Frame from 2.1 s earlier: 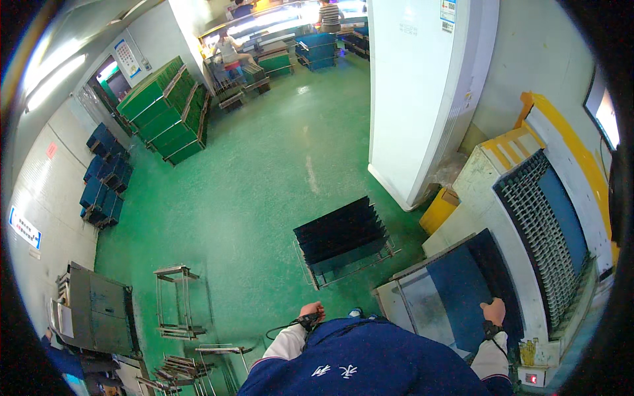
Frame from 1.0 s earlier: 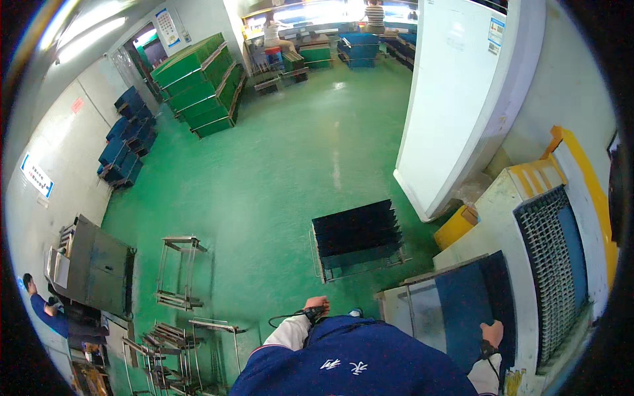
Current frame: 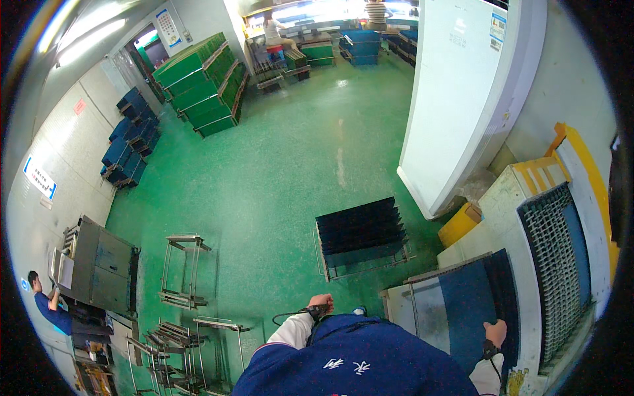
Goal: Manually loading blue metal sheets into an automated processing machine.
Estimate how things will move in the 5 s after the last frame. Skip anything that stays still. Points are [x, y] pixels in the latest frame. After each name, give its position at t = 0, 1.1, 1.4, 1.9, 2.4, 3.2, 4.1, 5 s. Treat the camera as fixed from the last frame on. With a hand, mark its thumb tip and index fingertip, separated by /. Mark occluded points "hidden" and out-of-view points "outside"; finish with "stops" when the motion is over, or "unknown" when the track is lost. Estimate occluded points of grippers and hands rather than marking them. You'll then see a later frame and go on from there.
blue metal sheet: [469, 312] [468, 311] [468, 311] [468, 311] [467, 310] [468, 310] [480, 309] [562, 285]
left hand: [331, 296]/[331, 300] [331, 294]/[331, 300] [331, 295]/[330, 300] [331, 297]/[331, 300] [331, 298]/[330, 301] [337, 302]/[337, 307] [372, 233]/[373, 231] unknown
right hand: [487, 326]/[496, 324] [488, 326]/[495, 324] [487, 326]/[497, 323] [488, 326]/[499, 323] [487, 326]/[497, 323] [486, 328]/[495, 325] [493, 327]/[498, 327] [555, 317]/[555, 316]

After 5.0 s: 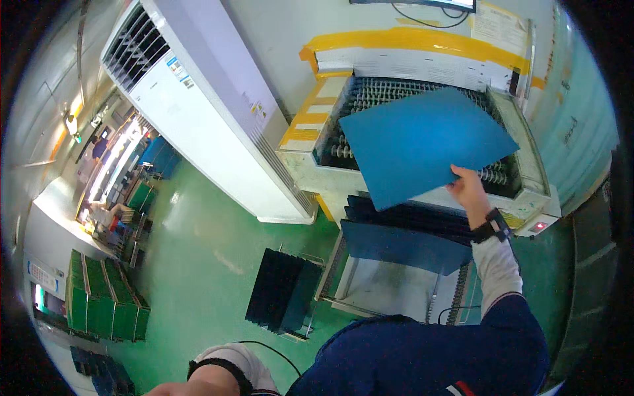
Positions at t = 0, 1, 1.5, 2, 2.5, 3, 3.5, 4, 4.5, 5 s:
blue metal sheet: [426, 142] [426, 115] [417, 116] [413, 110] stops
right hand: [454, 165]/[454, 164] [434, 150]/[439, 140] [431, 145]/[435, 132] [407, 237]/[403, 222] [412, 261]/[405, 244] [409, 256]/[402, 237] [423, 257]/[418, 237] [433, 255]/[433, 232] [441, 258]/[441, 238] [433, 246]/[435, 238]

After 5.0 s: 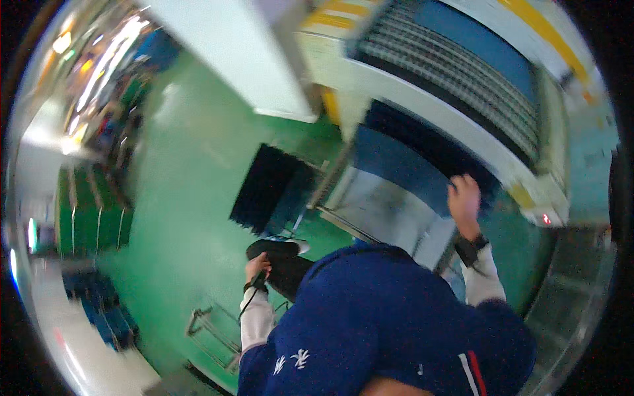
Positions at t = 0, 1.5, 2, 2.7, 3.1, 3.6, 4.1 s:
right hand: [452, 188]/[456, 180] [438, 172]/[442, 171] [438, 168]/[440, 160] [410, 266]/[415, 280] [403, 268]/[399, 280] [411, 275]/[414, 278] [406, 273]/[411, 276]

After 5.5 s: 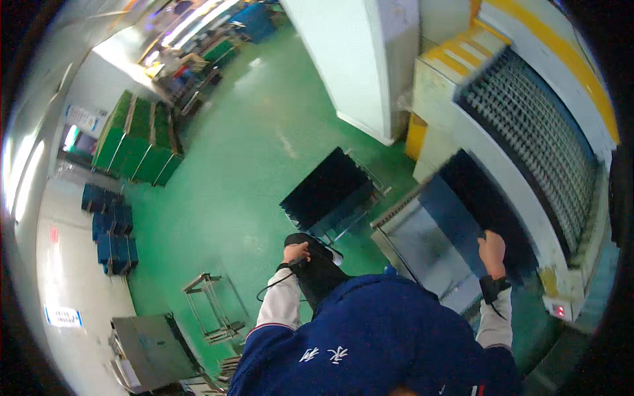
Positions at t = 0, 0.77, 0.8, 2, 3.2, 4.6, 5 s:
blue metal sheet: [456, 223] [505, 202] [510, 197] [551, 139] [556, 126] stops
blue metal sheet: hidden hidden hidden [472, 230] [454, 220] [458, 226] [458, 225]
left hand: [308, 244]/[307, 250] [308, 243]/[308, 250] [307, 245]/[307, 252] [301, 249]/[300, 255] [305, 248]/[305, 254] [297, 263]/[299, 269] [301, 255]/[304, 263]
right hand: [481, 240]/[487, 235] [547, 242]/[553, 232] [553, 239]/[557, 229] [548, 165]/[538, 165] [480, 231]/[486, 224] [480, 222]/[486, 216] [481, 229]/[486, 223]

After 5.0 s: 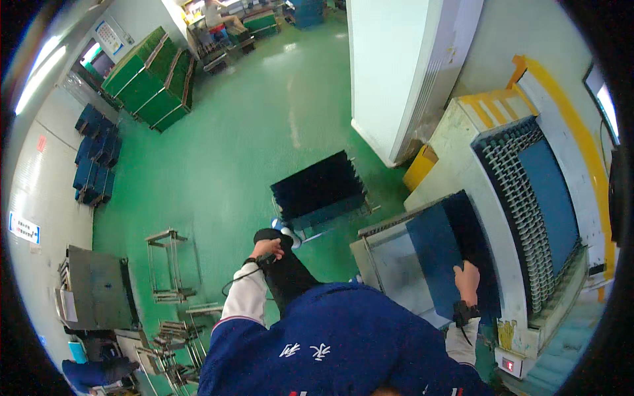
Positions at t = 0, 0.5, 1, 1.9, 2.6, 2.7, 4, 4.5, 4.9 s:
blue metal sheet: [438, 257] [438, 255] [439, 255] [438, 255] [438, 251] [438, 249] [485, 264] [526, 228] [533, 233]
left hand: [279, 240]/[279, 248] [281, 233]/[282, 243] [280, 230]/[282, 239] [283, 234]/[285, 244] [285, 239]/[287, 247] [282, 237]/[284, 245] [275, 227]/[277, 236] stops
right hand: [457, 268]/[464, 264] [459, 267]/[467, 261] [461, 265]/[470, 261] [459, 266]/[467, 261] [457, 275]/[466, 267] [458, 269]/[467, 259] [499, 276]/[507, 273] [532, 286]/[533, 279] [517, 266]/[516, 265]

